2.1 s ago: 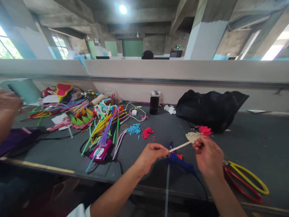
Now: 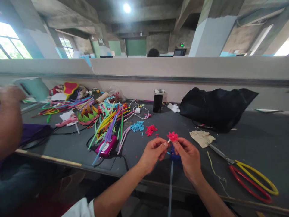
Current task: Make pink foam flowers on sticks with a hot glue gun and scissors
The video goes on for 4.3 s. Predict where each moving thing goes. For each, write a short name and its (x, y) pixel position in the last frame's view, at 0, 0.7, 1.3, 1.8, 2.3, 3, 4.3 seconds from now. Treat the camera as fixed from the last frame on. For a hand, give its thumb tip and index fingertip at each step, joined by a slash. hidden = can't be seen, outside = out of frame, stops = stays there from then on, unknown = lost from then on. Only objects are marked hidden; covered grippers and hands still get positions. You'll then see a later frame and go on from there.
pink flower on a white stick: (173, 137) (160, 129) (153, 132) (154, 134) (156, 136) (146, 141) (148, 146)
large scissors with red and yellow handles: (237, 165) (237, 165) (237, 165) hidden hidden (180, 168) (178, 168)
left hand: (169, 143)/(168, 147) (159, 136)/(159, 138) (151, 136)/(151, 139) (151, 137)/(150, 141) (151, 138)/(151, 142) (141, 142)/(141, 144) (143, 147)/(142, 149)
right hand: (174, 142)/(172, 141) (192, 143)/(195, 156) (232, 165)/(233, 165) unknown

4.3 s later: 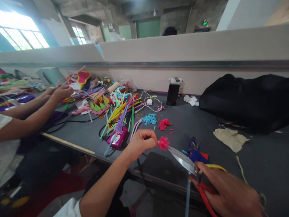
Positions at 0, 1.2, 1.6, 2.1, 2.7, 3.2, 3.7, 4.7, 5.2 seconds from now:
right hand: (197, 177)/(197, 165) (205, 177)/(199, 160) (206, 177)/(199, 159) (208, 180)/(201, 161) (203, 178)/(195, 161) (206, 178)/(195, 163) (207, 173)/(199, 164) (204, 174)/(198, 166) (206, 176)/(198, 166)

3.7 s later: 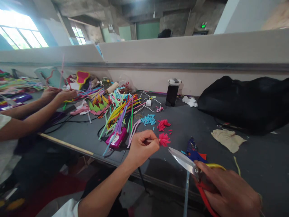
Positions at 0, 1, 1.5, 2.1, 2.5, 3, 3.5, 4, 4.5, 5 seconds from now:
pink flower on a white stick: (164, 140) (166, 142) (166, 142) (165, 141) (165, 142) (166, 144) (166, 145) (166, 146) stops
large scissors with red and yellow handles: (200, 174) (199, 175) (198, 174) (205, 173) (203, 173) (203, 174) (203, 176) (203, 177) stops
left hand: (157, 142)/(155, 147) (159, 145)/(157, 150) (159, 144)/(157, 150) (159, 143)/(156, 148) (159, 143)/(156, 148) (161, 144)/(158, 150) (161, 145)/(158, 150) (160, 146)/(158, 152) stops
right hand: (205, 174)/(197, 165) (202, 174)/(196, 166) (204, 177)/(196, 167) (202, 174)/(202, 164) (201, 175)/(200, 165) (201, 176)/(199, 166) (201, 178)/(200, 168) (201, 179)/(199, 170) (201, 181)/(199, 170) (201, 182)/(199, 172)

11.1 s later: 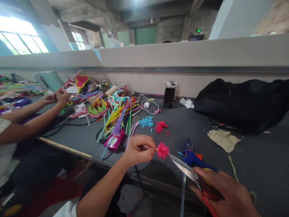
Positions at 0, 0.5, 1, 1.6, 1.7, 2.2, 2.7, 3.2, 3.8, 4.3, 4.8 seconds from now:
pink flower on a white stick: (162, 151) (162, 151) (165, 150) (169, 142) (169, 142) (173, 144) (173, 142) (172, 143) (172, 147) stops
large scissors with red and yellow handles: (199, 179) (199, 179) (207, 177) (206, 173) (205, 173) (206, 173) (205, 176) (206, 179) (205, 182) stops
left hand: (157, 150)/(154, 155) (157, 150)/(153, 156) (159, 149)/(160, 153) (163, 142)/(166, 143) (163, 142)/(167, 142) (166, 143)/(170, 144) (165, 142)/(170, 143) (164, 142)/(170, 142) (163, 143)/(169, 145) stops
right hand: (196, 184)/(195, 172) (197, 183)/(195, 172) (200, 179)/(201, 166) (201, 176)/(202, 164) (201, 177)/(202, 165) (200, 176)/(201, 164) (198, 179)/(199, 166) (197, 184)/(195, 172) (198, 187)/(197, 172) stops

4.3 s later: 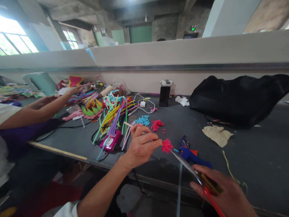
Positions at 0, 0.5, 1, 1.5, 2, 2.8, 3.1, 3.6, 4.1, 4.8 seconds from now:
pink flower on a white stick: (167, 146) (168, 147) (167, 146) (164, 149) (167, 153) stops
large scissors with red and yellow handles: (200, 178) (199, 178) (202, 178) (202, 174) (201, 173) stops
left hand: (158, 142)/(164, 144) (159, 143)/(164, 145) (158, 145)/(163, 146) (157, 146)/(158, 150) (162, 150)/(160, 154) stops
right hand: (194, 182)/(193, 168) (194, 182)/(192, 169) (197, 180)/(196, 168) (200, 175)/(198, 165) (204, 175)/(198, 164) (206, 177)/(199, 164) (207, 178)/(199, 164) (206, 181)/(198, 163) stops

